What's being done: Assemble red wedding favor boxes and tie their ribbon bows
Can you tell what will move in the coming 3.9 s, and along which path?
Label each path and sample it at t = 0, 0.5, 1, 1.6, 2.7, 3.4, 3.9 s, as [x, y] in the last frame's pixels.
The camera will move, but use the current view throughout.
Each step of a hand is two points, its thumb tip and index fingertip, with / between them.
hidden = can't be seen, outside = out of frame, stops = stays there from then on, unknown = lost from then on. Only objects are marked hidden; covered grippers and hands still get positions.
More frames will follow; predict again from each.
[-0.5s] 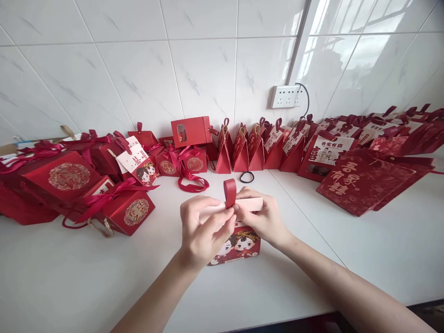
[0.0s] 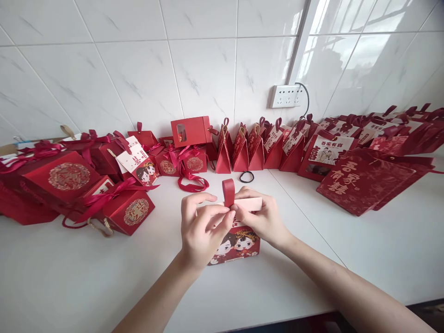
left hand: [229, 208]/[226, 210] [227, 208]/[222, 207] [222, 207]/[225, 210] [226, 208]/[219, 201] stops

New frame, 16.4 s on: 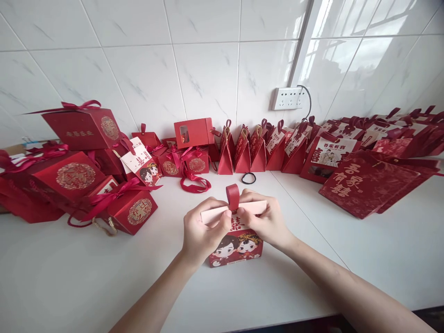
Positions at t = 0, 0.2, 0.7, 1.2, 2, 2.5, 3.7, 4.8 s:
red favor box with cartoon couple: [236, 238] [236, 238] [236, 238] [236, 238] [236, 238] [235, 238] [235, 238] [232, 184]
left hand: [231, 209]/[231, 213] [228, 209]/[229, 213] [232, 213]/[232, 213] [228, 211]/[231, 213] [230, 209]/[231, 212] [228, 211]/[229, 212] [230, 208]/[230, 212] [235, 209]/[218, 182]
right hand: [235, 209]/[234, 214] [236, 210]/[234, 215] [233, 211]/[234, 215] [237, 210]/[233, 214] [238, 210]/[235, 215] [238, 210]/[235, 215] [235, 209]/[237, 215] [242, 190]/[240, 186]

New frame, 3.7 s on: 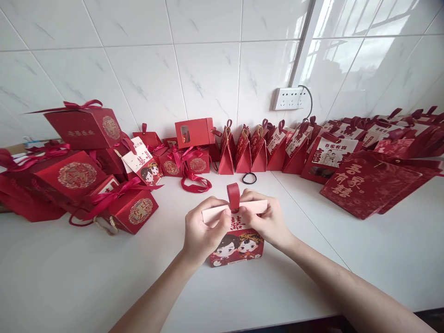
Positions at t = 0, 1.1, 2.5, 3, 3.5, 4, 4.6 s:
red favor box with cartoon couple: [237, 238] [233, 184] [242, 207] [243, 207] [252, 190] [265, 173] [281, 152]
left hand: [231, 208]/[231, 211] [236, 209]/[219, 181] [237, 231]/[239, 209] [236, 232]/[238, 207] [233, 223]/[231, 195] [228, 221]/[232, 225] [229, 223]/[233, 229]
right hand: [237, 208]/[238, 214] [243, 190]/[241, 185] [258, 193]/[255, 192] [257, 193]/[252, 192] [265, 178]/[262, 183] unknown

